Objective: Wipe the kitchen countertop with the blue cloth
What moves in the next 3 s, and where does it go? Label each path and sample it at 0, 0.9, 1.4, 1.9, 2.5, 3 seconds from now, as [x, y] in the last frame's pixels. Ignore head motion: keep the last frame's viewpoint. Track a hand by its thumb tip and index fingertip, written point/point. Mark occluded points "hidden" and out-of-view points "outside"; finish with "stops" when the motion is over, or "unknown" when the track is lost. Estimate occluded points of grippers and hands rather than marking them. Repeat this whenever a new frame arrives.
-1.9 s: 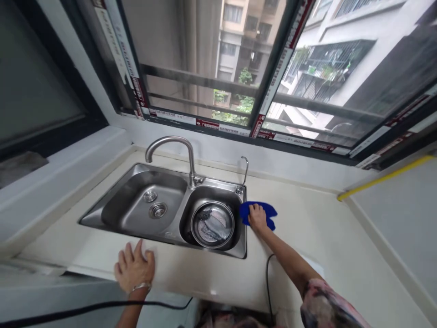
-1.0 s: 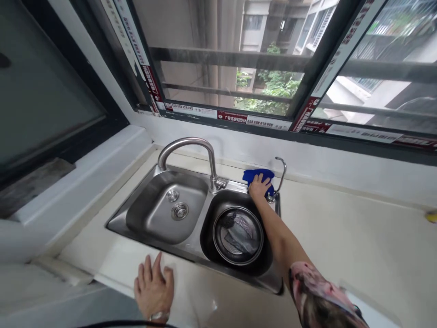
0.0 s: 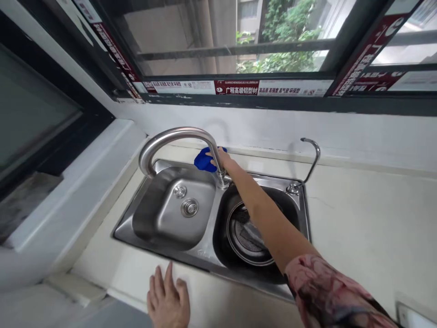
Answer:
blue cloth: [208, 159] [275, 171] [218, 162] [244, 165] [280, 170] hidden
right hand: [211, 163]/[210, 156] [266, 170]/[270, 166] [219, 160]/[214, 155] unknown

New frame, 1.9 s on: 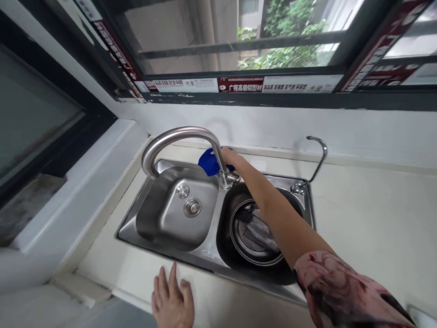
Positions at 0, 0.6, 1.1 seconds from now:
blue cloth: [247, 164] [284, 168] hidden

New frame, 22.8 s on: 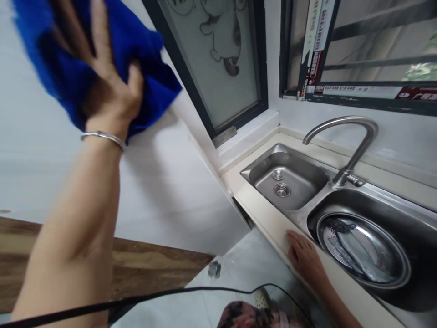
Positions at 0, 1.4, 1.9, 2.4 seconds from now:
blue cloth: [96, 64] [116, 202] [11, 95] [69, 88]
left hand: [133, 72]/[86, 2] [139, 196]/[124, 176] [67, 86]/[3, 21] [98, 75]/[76, 29]

